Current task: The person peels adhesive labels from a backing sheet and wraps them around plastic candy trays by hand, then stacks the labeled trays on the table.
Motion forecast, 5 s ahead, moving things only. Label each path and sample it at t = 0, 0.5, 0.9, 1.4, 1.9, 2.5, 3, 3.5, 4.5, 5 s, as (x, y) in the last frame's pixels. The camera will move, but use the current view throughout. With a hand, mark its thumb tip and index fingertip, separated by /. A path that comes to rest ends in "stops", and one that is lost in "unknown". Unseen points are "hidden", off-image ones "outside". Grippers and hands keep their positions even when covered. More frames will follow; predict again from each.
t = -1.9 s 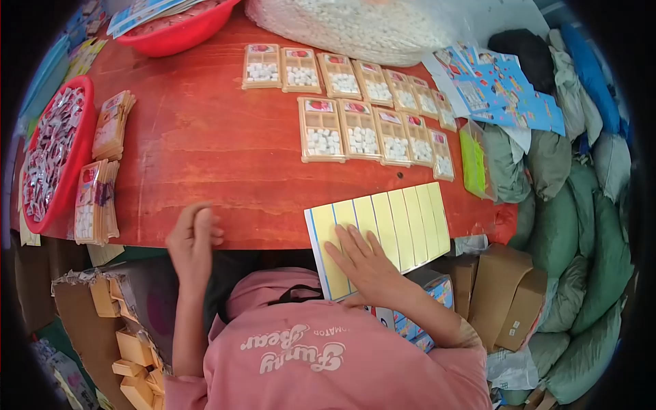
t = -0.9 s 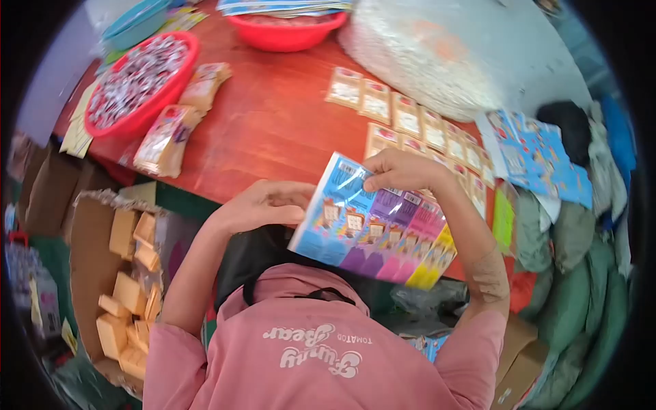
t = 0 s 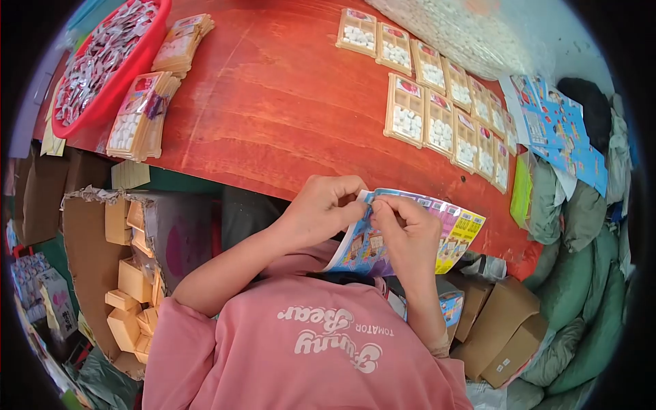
colorful label backing sheet: (405, 234) (413, 238) (403, 230) (407, 233) (398, 222) (397, 215) (401, 187) (422, 176) (398, 208) (388, 202)
plastic candy tray: (357, 32) (357, 32) (357, 32) (357, 32) (357, 32) (357, 32) (357, 32) (349, 36) (288, 87) (288, 87)
blue adhesive label: (354, 238) (358, 257) (354, 239) (357, 242) (350, 227) (358, 208) (397, 181) (426, 176) (416, 255) (302, 70)
blue adhesive label: (373, 244) (373, 259) (373, 242) (372, 245) (368, 235) (360, 225) (361, 183) (399, 176) (366, 226) (352, 186)
purple adhesive label: (385, 261) (386, 258) (386, 256) (383, 252) (380, 248) (380, 233) (385, 190) (421, 192) (389, 216) (367, 196)
left hand: (363, 206)/(365, 203) (367, 216)/(370, 215) (352, 199)/(352, 207) (368, 203)/(370, 207) (343, 177)/(350, 184) (354, 162)/(353, 170) (353, 92)/(343, 78) (367, 48)/(358, 27) (385, 196)/(395, 162) (265, 74)/(262, 66)
right hand: (379, 206)/(379, 204) (384, 215)/(386, 213) (382, 203)/(376, 201) (382, 212)/(382, 209) (381, 204)/(377, 202) (385, 205)/(393, 197) (431, 176)/(437, 173) (460, 167)/(459, 164) (493, 226)/(506, 219) (341, 65)/(355, 62)

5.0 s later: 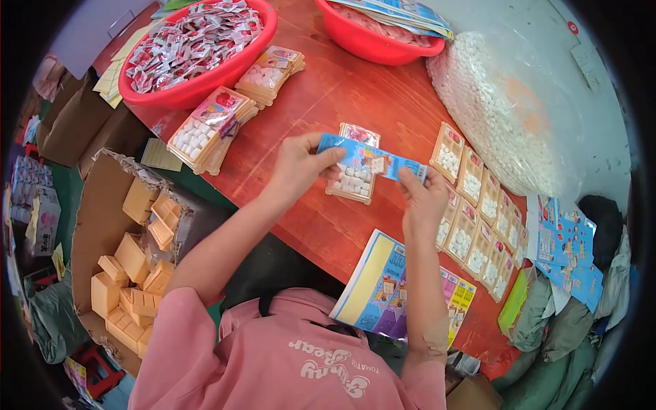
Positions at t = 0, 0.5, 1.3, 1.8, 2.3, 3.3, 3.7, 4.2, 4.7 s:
plastic candy tray: (355, 164) (355, 164) (259, 241) (258, 238) (261, 240) (228, 243) (245, 243) (298, 145) (272, 64)
blue adhesive label: (372, 159) (354, 157) (265, 231) (265, 229) (267, 231) (231, 228) (244, 230) (298, 131) (278, 56)
left hand: (342, 152)/(340, 140) (326, 155)/(318, 136) (230, 226)/(246, 226) (230, 222)/(233, 228) (244, 232)/(249, 233) (232, 230)/(249, 231) (229, 228)/(248, 226) (255, 158)/(263, 145) (286, 179)/(288, 168)
right hand: (406, 167)/(417, 167) (378, 160)/(392, 158) (284, 221)/(298, 214) (285, 220)/(299, 215) (286, 220)/(301, 215) (243, 231)/(248, 230) (245, 219)/(256, 212) (314, 158)/(312, 150) (278, 62)/(277, 64)

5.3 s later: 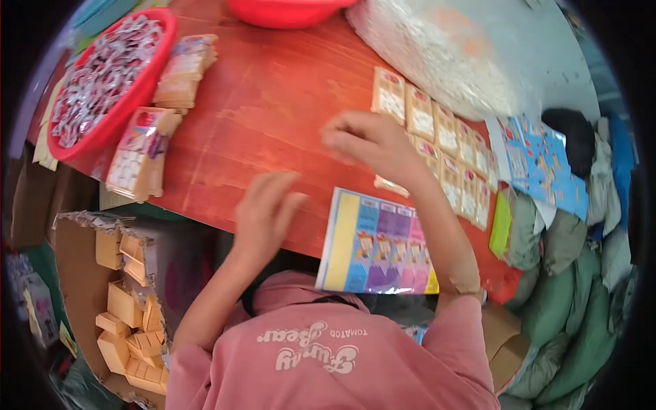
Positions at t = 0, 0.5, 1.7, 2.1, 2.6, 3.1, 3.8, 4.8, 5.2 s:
colorful label backing sheet: (384, 244) (393, 247) (411, 253) (414, 258) (389, 284) (402, 276) (412, 253) (377, 259) (377, 259)
plastic candy tray: (388, 95) (388, 95) (388, 95) (388, 95) (388, 95) (388, 95) (388, 95) (269, 176) (260, 192)
blue adhesive label: (363, 244) (359, 251) (368, 258) (371, 271) (370, 277) (371, 272) (444, 280) (389, 203) (272, 186)
purple adhesive label: (383, 247) (387, 251) (389, 243) (391, 244) (385, 294) (392, 280) (396, 252) (382, 272) (382, 272)
left hand: (298, 196)/(291, 176) (345, 217)/(340, 205) (361, 241)/(363, 245) (366, 241)/(363, 237) (371, 238)/(371, 234) (380, 233)/(378, 232) (368, 197)/(359, 199) (287, 203)/(279, 168) (216, 206)/(218, 180)
right hand: (332, 138)/(330, 143) (381, 223)/(382, 219) (367, 246)/(366, 246) (377, 244)/(373, 244) (386, 253)/(390, 236) (385, 247)/(391, 231) (462, 242)/(462, 245) (424, 196)/(429, 186) (319, 154)/(333, 145)

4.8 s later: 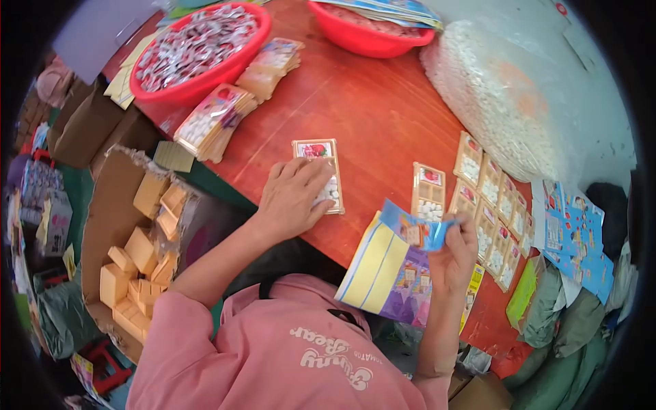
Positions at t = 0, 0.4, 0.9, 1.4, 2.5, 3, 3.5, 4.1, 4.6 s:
plastic candy tray: (319, 176) (307, 187) (307, 187) (266, 221) (246, 219) (254, 216) (290, 114) (269, 55) (273, 59)
blue adhesive label: (418, 228) (319, 180) (312, 177) (272, 216) (247, 205) (254, 203) (290, 101) (273, 46) (277, 52)
left hand: (328, 202)/(330, 170) (267, 179)/(275, 162) (280, 175)/(270, 157) (244, 211)/(243, 211) (241, 209)/(255, 204) (240, 205)/(255, 205) (244, 123)/(253, 118) (237, 115)/(231, 104) (222, 96)/(210, 83)
right hand: (450, 226)/(457, 218) (366, 164)/(380, 160) (340, 176)/(356, 168) (288, 213)/(303, 201) (251, 203)/(253, 203) (261, 197)/(273, 186) (305, 124)/(303, 123) (279, 50)/(284, 57) (277, 60)/(280, 52)

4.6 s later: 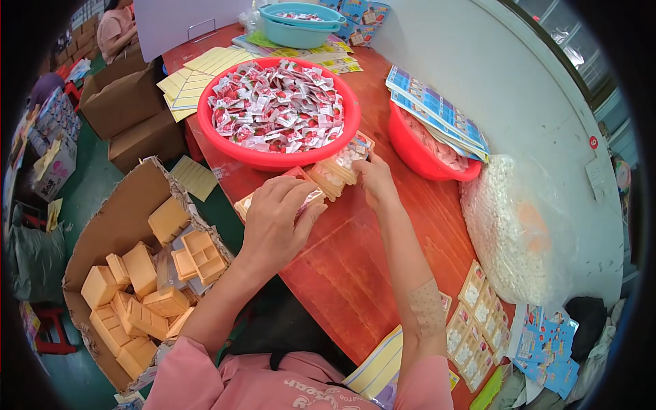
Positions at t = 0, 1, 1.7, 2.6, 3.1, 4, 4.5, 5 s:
colorful label backing sheet: (392, 374) (415, 388) (425, 404) (416, 403) (422, 405) (419, 408) (420, 407) (413, 409)
purple adhesive label: hidden (406, 384) (418, 394) (410, 401) (410, 401) (409, 406) (417, 400) (412, 408)
left hand: (320, 207)/(313, 187) (409, 354)/(409, 343) (414, 375)/(412, 376) (415, 370)/(414, 371) (414, 371)/(413, 371) (414, 383)/(413, 383) (415, 384)/(414, 384) (417, 378)/(415, 381)
right hand: (354, 163)/(355, 151) (431, 364)/(429, 364) (418, 379)/(417, 377) outside outside (419, 390)/(419, 388) (417, 389)/(419, 387) (434, 404)/(439, 396)

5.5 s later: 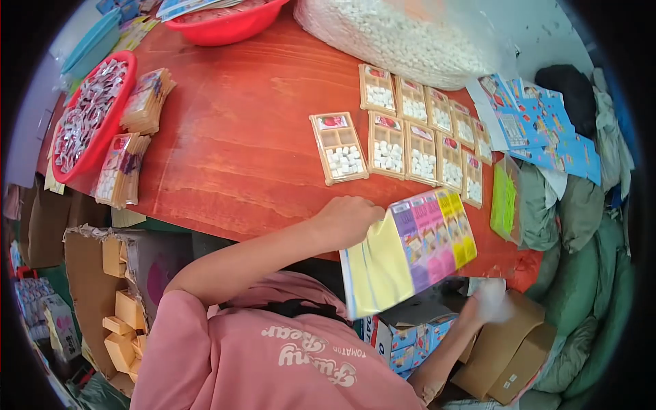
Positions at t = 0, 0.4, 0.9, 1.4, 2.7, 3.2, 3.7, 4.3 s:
plastic candy tray: (339, 148) (339, 148) (254, 188) (212, 209) (196, 246) (179, 244) (181, 233) (175, 104)
purple adhesive label: (492, 300) (414, 241) (350, 203) (205, 204) (192, 243) (168, 234) (170, 227) (171, 95)
left hand: (364, 224)/(372, 220) (374, 198)/(376, 178) (266, 225)/(267, 195) (188, 222)/(183, 206) (184, 243)/(195, 239) (185, 239)/(198, 237) (173, 223)/(188, 217) (165, 168)/(172, 158)
right hand: (485, 280)/(487, 278) (452, 235)/(456, 232) (402, 175)/(404, 171) (269, 161)/(277, 159) (220, 225)/(228, 215) (178, 228)/(185, 230) (193, 207)/(201, 202) (190, 99)/(192, 101)

